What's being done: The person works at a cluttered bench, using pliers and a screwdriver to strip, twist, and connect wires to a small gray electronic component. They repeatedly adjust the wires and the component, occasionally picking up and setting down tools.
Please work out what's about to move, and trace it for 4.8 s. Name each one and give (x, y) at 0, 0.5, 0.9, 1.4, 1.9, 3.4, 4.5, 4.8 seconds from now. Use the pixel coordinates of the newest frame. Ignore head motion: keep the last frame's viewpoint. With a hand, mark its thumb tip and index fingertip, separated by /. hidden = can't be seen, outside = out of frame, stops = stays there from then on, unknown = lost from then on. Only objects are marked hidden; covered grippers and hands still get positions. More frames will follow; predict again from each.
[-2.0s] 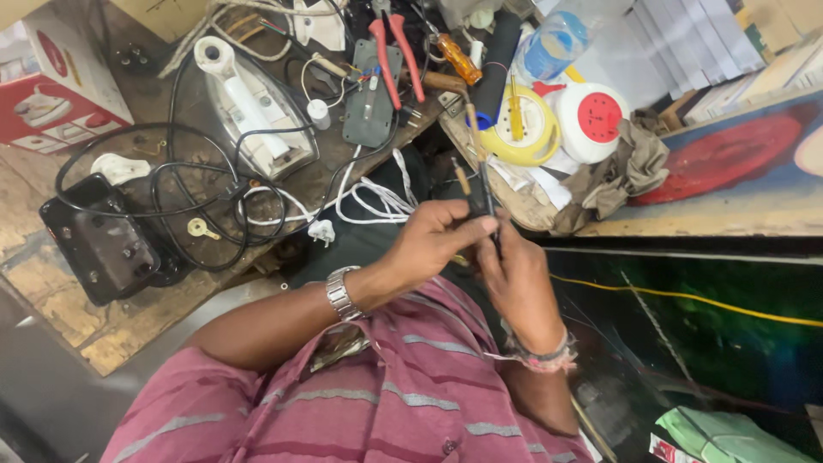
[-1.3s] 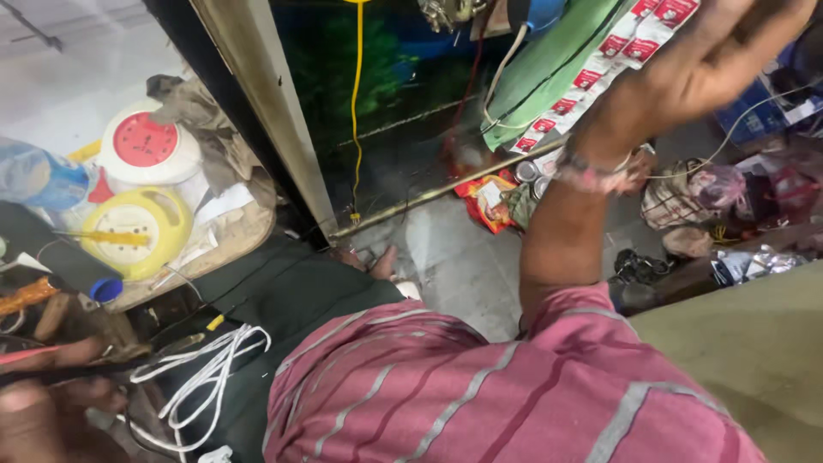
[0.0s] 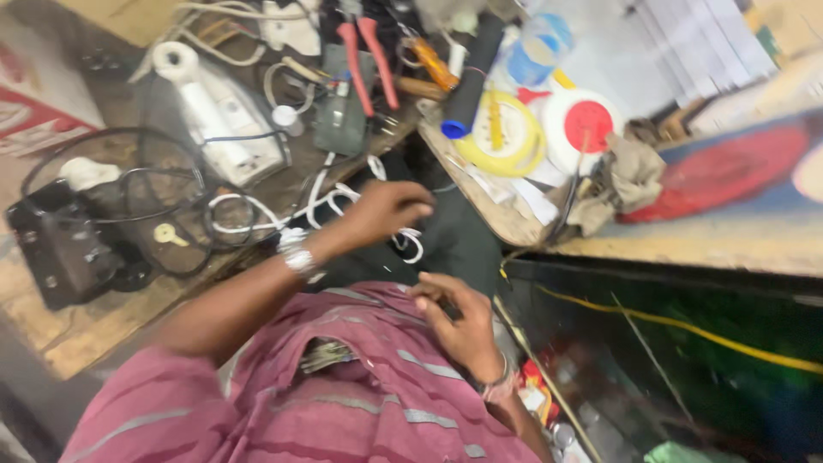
soldering iron: (570, 195) (570, 195) (570, 195) (562, 222) (561, 214) (616, 133) stops
left hand: (428, 207)/(429, 197) (320, 172)/(316, 164) (371, 224)/(374, 217) (374, 263)/(376, 257) (379, 254)/(380, 250) (350, 144)/(323, 109) (302, 74)/(290, 63) (319, 66)/(318, 60)
right hand: (425, 293)/(427, 272) (493, 264)/(501, 257) (517, 277)/(550, 274) (525, 265)/(540, 266) (538, 243)/(541, 254) (370, 195)/(369, 178) (364, 141)/(361, 132) (369, 136)/(365, 127)

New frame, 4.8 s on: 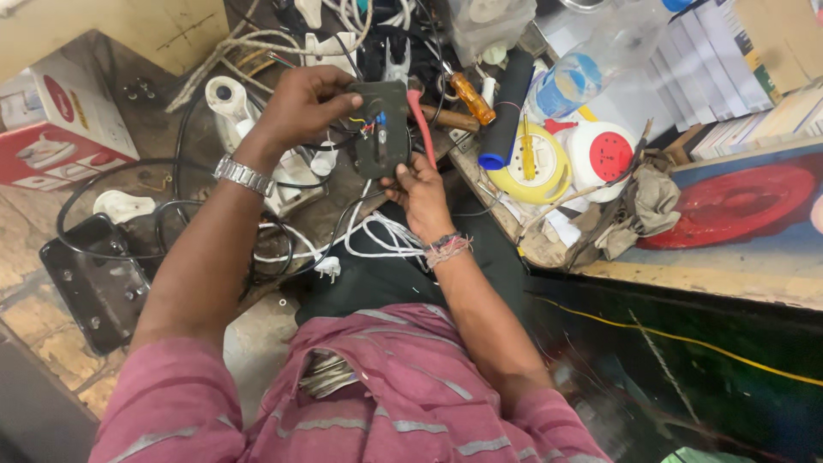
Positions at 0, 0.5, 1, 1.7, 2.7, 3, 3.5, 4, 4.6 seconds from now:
gray plate with wired component: (381, 129) (365, 101) (369, 108) (362, 109) (363, 113) (365, 115) (367, 116) (365, 114) (362, 120)
red-handled pliers: (411, 103) (406, 111) (410, 110) (529, 109) (460, 80) (448, 75) (466, 83) stops
black roll with blue end: (507, 108) (507, 108) (507, 108) (507, 108) (507, 108) (507, 108) (504, 108) (622, 159) (734, 283)
left hand: (358, 97)/(355, 90) (351, 103)/(336, 95) (354, 112)/(340, 103) (341, 97)/(323, 96) (341, 96)/(327, 94) (343, 101)/(329, 98) (345, 101)/(332, 98) (340, 97)/(331, 94) (334, 98)/(326, 95)
right hand: (397, 162)/(393, 153) (414, 161)/(422, 154) (421, 149)/(434, 140) (522, 178)/(522, 161) (482, 86)/(499, 86) (445, 102)/(463, 63) (468, 169)/(484, 131) (620, 228)/(652, 217) (698, 332)/(726, 332)

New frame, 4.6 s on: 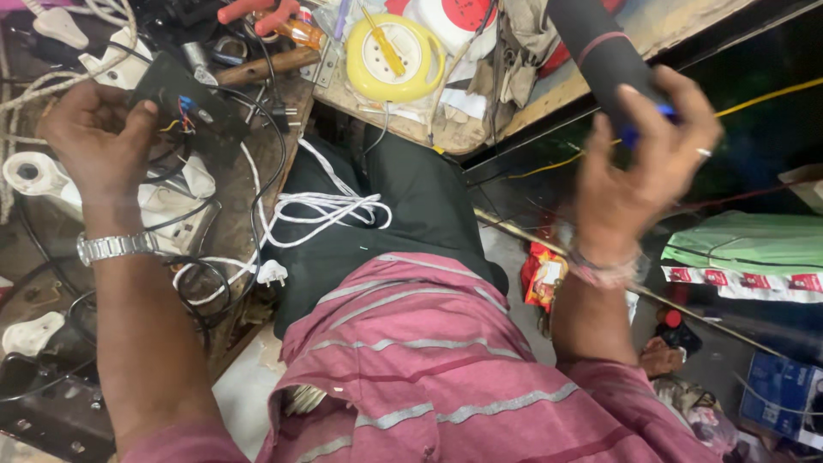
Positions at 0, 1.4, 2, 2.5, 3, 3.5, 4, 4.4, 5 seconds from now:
gray plate with wired component: (188, 111) (185, 107) (181, 104) (185, 102) (181, 95) (186, 105) (184, 103) (182, 104) (186, 112)
black roll with blue end: (607, 54) (488, 57) stops
small white bottle with blue cap: hidden hidden (301, 82) (304, 78) (301, 80) (356, 67) (347, 72) (348, 67) (479, 92)
right hand: (597, 121)/(612, 105) (307, 85)/outside (318, 69)/outside (321, 97)/(299, 86) (309, 96)/(294, 86) (378, 29)/(346, 10) (349, 91)/(336, 42) (353, 81)/(333, 40) (454, 98)/(471, 76)

